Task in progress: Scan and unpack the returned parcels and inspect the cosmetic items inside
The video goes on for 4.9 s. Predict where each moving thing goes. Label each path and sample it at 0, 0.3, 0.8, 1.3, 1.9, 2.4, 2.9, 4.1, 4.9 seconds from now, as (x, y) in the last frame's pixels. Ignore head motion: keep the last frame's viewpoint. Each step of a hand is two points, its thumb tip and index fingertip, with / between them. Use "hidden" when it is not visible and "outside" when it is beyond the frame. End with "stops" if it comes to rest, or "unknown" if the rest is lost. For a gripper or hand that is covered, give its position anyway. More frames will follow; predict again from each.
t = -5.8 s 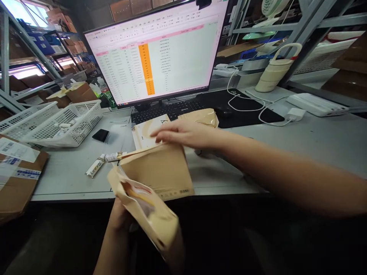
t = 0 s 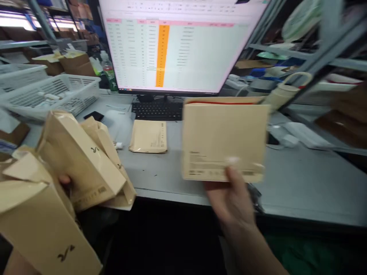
creased tan carton: hidden hidden (1, 159) (18, 156) stops
flat tan carton: hidden hidden (20, 174) (33, 173) stops
tan carton with red lining: (225, 141) (223, 145) (204, 148) (185, 157) (157, 175) (158, 191) (157, 200) (154, 183) (161, 176)
right hand: (220, 163)/(223, 147) (221, 165)/(231, 146) (210, 165)/(216, 148) (180, 181)/(180, 164) (186, 190)/(173, 181) (164, 207)/(170, 182) (175, 215)/(170, 224) (169, 231)/(155, 208) (166, 193)/(160, 191)

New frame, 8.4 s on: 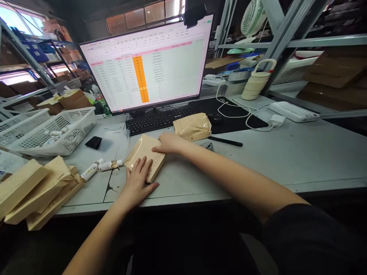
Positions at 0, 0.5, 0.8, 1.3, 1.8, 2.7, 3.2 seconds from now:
flat glossy tan carton: (146, 157) (150, 167) (150, 165) stops
crumpled tan carton: (193, 127) (191, 130) (190, 127) (179, 117) (129, 160) (153, 185) (151, 208)
left hand: (155, 182)/(153, 161) (150, 188)/(154, 171) (153, 189)/(154, 170) (149, 185)/(141, 158) (127, 167)/(128, 157) (156, 193)/(145, 176) (148, 209)/(143, 188)
right hand: (151, 151)/(159, 144) (187, 144)/(178, 131) (189, 139)/(182, 132) (181, 129)/(182, 131) (161, 167)/(159, 133) (159, 190)/(184, 147) (177, 227)/(208, 199)

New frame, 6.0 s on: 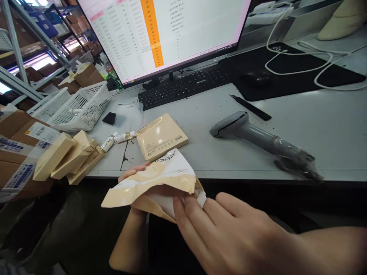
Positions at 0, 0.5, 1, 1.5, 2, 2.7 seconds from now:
crumpled tan carton: (158, 187) (176, 182) (180, 175) (151, 153) (140, 126) (154, 127)
right hand: (191, 214)/(177, 200) (202, 221)/(194, 210) (204, 170)/(201, 177) (174, 169)/(163, 71) (156, 134)/(161, 107) (202, 74)/(207, 59)

